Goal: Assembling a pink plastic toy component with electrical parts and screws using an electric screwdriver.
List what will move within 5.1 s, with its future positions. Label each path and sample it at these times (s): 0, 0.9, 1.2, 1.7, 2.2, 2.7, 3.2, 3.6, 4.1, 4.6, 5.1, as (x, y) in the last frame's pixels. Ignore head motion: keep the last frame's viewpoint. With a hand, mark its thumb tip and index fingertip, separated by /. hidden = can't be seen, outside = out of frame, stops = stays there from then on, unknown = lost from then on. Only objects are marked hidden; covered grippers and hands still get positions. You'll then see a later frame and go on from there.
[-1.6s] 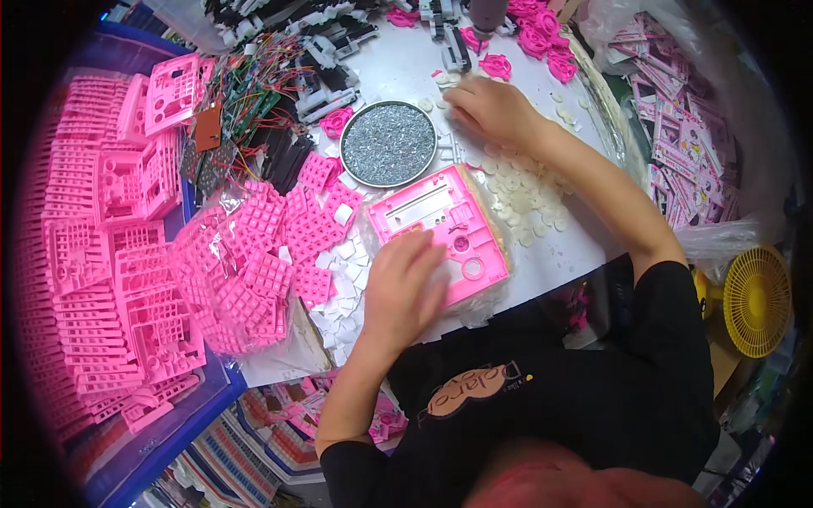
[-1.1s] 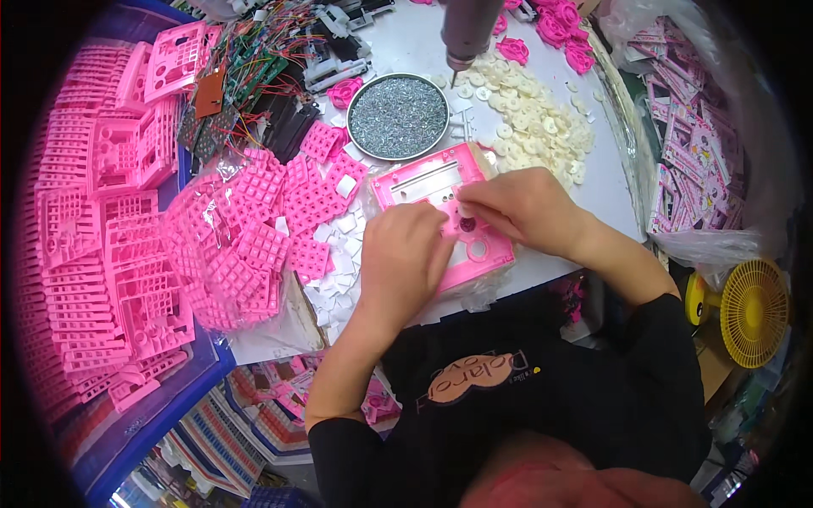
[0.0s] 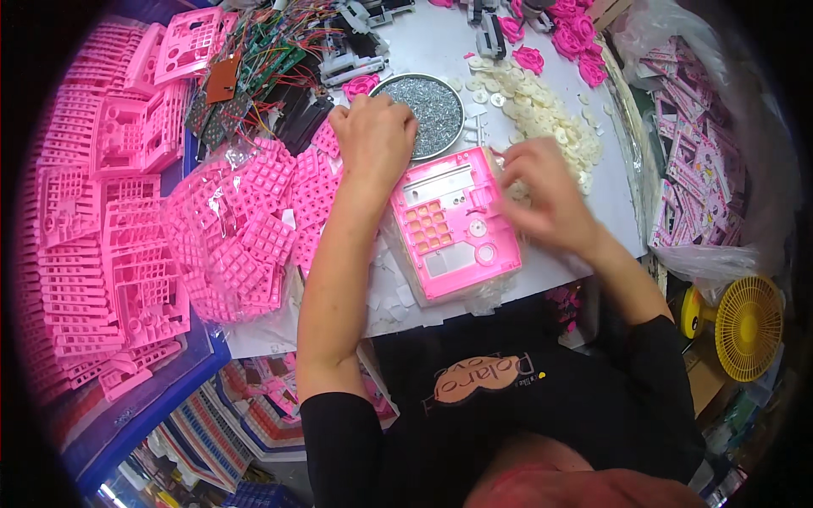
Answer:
electric screwdriver: (545, 74) (641, 194) (619, 188) (649, 202) (597, 194) (573, 131) (578, 22) stops
brown and green circuit board with wires: (222, 79) (222, 79) (222, 79) (222, 79) (222, 79) (222, 79) (222, 79) (222, 79) (222, 79) (222, 79) (152, 51)
pink button keypad: hidden hidden hidden hidden hidden hidden (379, 239) (465, 271) (427, 224) (429, 228) (432, 234)
left hand: (413, 119)/(401, 117) (476, 248)/(471, 243) (485, 243)/(471, 226) (477, 238)/(474, 234) (478, 256)/(474, 236) (426, 227)/(422, 200) (364, 249)/(364, 255) (421, 292)/(410, 274) (420, 268)/(414, 246) (198, 102)/(186, 118) (140, 61)/(149, 57)
right hand: (508, 192)/(515, 175) (527, 247)/(520, 198) (517, 230)/(518, 192) (539, 243)/(530, 196) (491, 227)/(499, 198) (503, 201)/(483, 166) (513, 172)/(556, 97) (454, 267)/(451, 251) (445, 244)/(424, 200) (454, 302)/(422, 224) (452, 293)/(422, 232)

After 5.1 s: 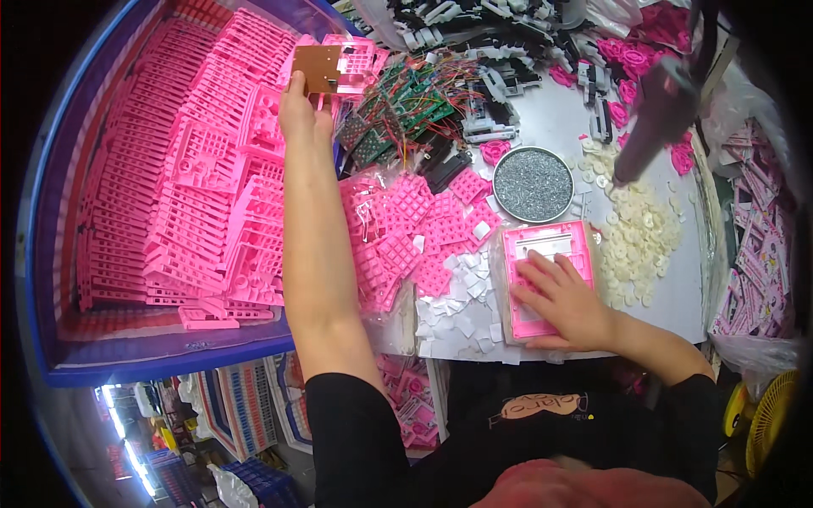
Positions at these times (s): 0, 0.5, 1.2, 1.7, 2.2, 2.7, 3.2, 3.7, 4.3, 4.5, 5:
brown and green circuit board with wires: (316, 69) (474, 251) (517, 239) (502, 233) (494, 256) (503, 246) (480, 202) (438, 244) (456, 274) (457, 286) (475, 287)
left hand: (304, 73)/(309, 71) (474, 272)/(473, 264) (460, 267)/(436, 257) (511, 253)/(506, 251) (491, 299)/(491, 285) (450, 291)/(467, 277) (466, 284)/(464, 271) (422, 264)/(435, 246) (444, 282)/(446, 254) (454, 292)/(453, 260) (479, 292)/(484, 269)
right hand: (532, 339)/(520, 283) (501, 223)/(500, 241) (539, 228)/(541, 228) (520, 232)/(528, 231) (514, 245)/(524, 245) (526, 239)/(533, 241) (503, 232)/(515, 230) (475, 311)/(474, 297) (507, 283)/(503, 275) (510, 274)/(496, 264) (514, 266)/(507, 269)

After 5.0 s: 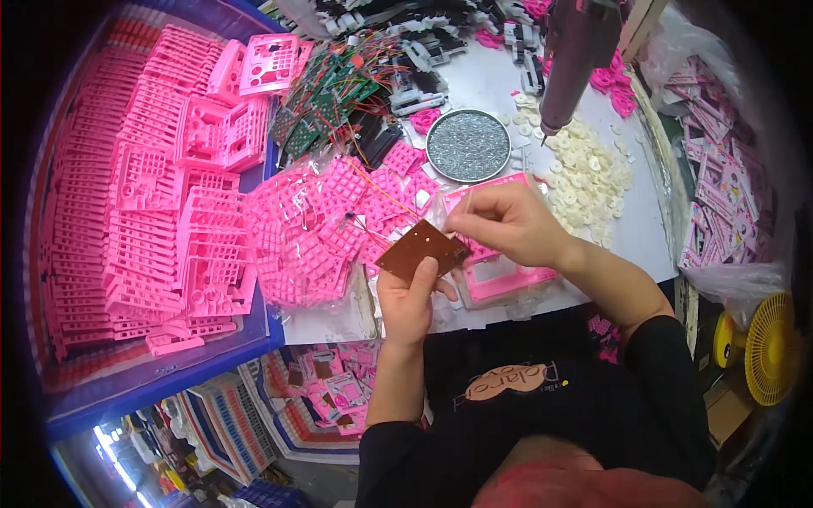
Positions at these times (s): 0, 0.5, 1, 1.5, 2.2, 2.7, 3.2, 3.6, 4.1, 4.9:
electric screwdriver: (574, 57) (574, 57) (574, 57) (574, 57) (574, 57) (574, 57) (574, 57) (574, 57) (553, 101) (564, 162)
brown and green circuit board with wires: (422, 254) (497, 305) (510, 265) (483, 239) (479, 237) (477, 240) (473, 242) (479, 238) stops
left hand: (427, 259)/(429, 235) (496, 312)/(496, 258) (494, 327)/(469, 274) (457, 298)/(448, 277) (486, 289)/(481, 259) (465, 148)/(456, 145) (456, 149)/(441, 159) (487, 260)/(478, 260) (495, 270)/(496, 260) (487, 257)/(480, 261)
right hand: (457, 225)/(451, 230) (598, 308)/(581, 248) (513, 263)/(498, 243) (481, 225)/(473, 211) (498, 275)/(480, 238) (497, 271)/(481, 239) (498, 269)/(481, 240) (530, 246)/(515, 220) (510, 170)/(488, 141) (488, 209)/(492, 187)

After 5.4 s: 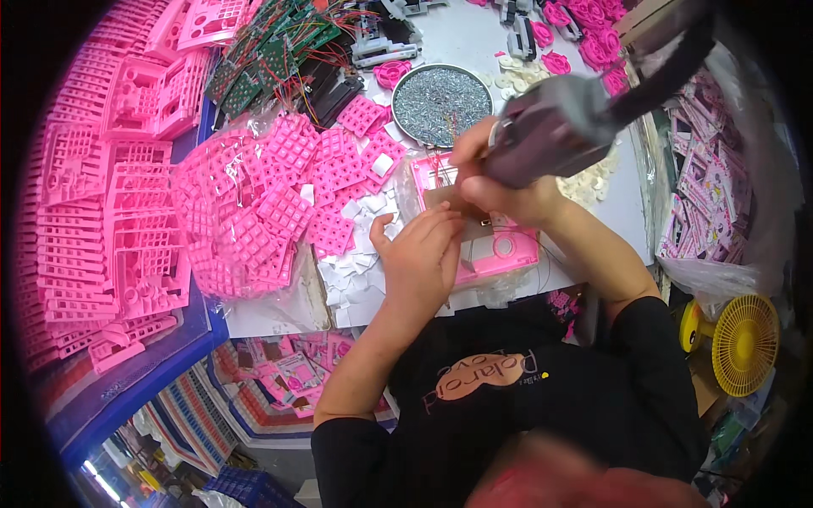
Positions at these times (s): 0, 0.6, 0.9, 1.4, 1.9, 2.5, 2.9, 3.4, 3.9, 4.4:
electric screwdriver: (546, 131) (651, 178) (654, 158) (574, 203) (560, 189) (582, 163) (502, 155) (474, 65) stops
left hand: (457, 237)/(457, 230) (476, 226)/(474, 223) (454, 165)/(447, 156) (421, 86)/(417, 87) (437, 152)/(430, 151) (440, 240)/(432, 228) (443, 265)/(437, 257) (460, 261)/(459, 252) (450, 238)/(445, 222) (441, 242)/(438, 233)
right hand: (465, 187)/(467, 164) (539, 227)/(533, 180) (533, 200)/(526, 159) (463, 249)/(465, 224) (468, 246)/(465, 220) (451, 222)/(453, 185) (403, 211)/(416, 192) (456, 190)/(434, 127) (462, 232)/(441, 207) (468, 230)/(445, 205)

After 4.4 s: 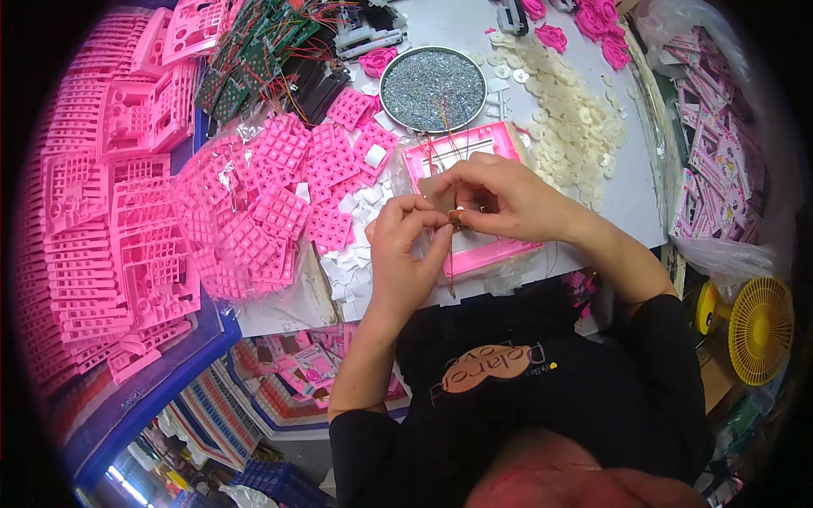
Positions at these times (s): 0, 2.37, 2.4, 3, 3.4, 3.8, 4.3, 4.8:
white backing paper square: hidden hidden hidden (452, 227) (451, 224) (450, 221) (298, 131) (298, 131)
left hand: (443, 229)/(438, 221) (456, 231)/(450, 230) (456, 233)/(451, 230) (451, 227)/(453, 225) (456, 239)/(456, 228) (430, 217)/(418, 206) (424, 278)/(420, 281) (434, 243)/(435, 235)
right hand: (468, 216)/(442, 192) (472, 227)/(469, 215) (473, 228)/(468, 215) (475, 238)/(472, 232) (482, 254)/(475, 240) (493, 260)/(473, 247) (482, 265)/(463, 237) (490, 268)/(469, 244)

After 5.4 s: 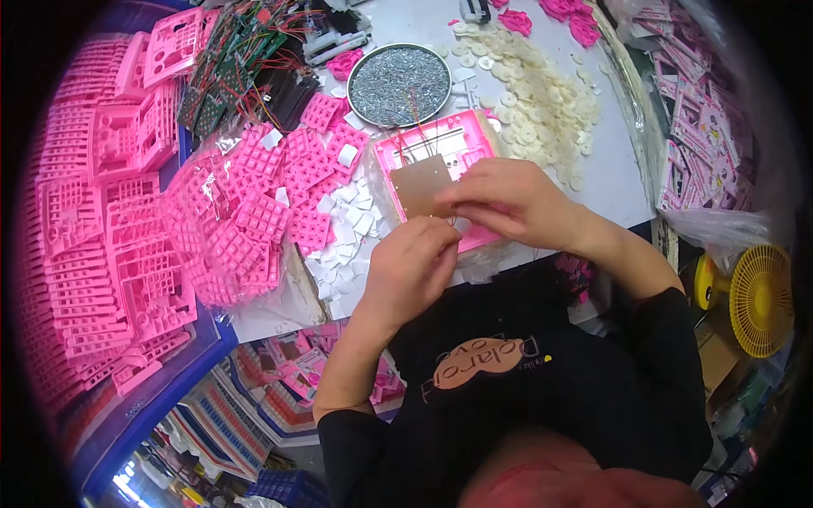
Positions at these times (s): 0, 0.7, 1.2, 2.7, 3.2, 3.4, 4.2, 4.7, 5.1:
left hand: (448, 243)/(449, 233) (428, 237)/(423, 221) (491, 265)/(501, 232) (395, 138)/(385, 132) (378, 151)/(377, 150) (407, 149)/(399, 141) (424, 159)/(418, 157) (453, 167)/(449, 161) (434, 157)/(426, 149)
right hand: (467, 215)/(449, 190) (504, 246)/(502, 239) (530, 252)/(501, 219) (449, 200)/(420, 182) (448, 206)/(421, 185) (455, 168)/(424, 155) (462, 188)/(464, 182) (467, 190)/(473, 184) (464, 179)/(462, 175)

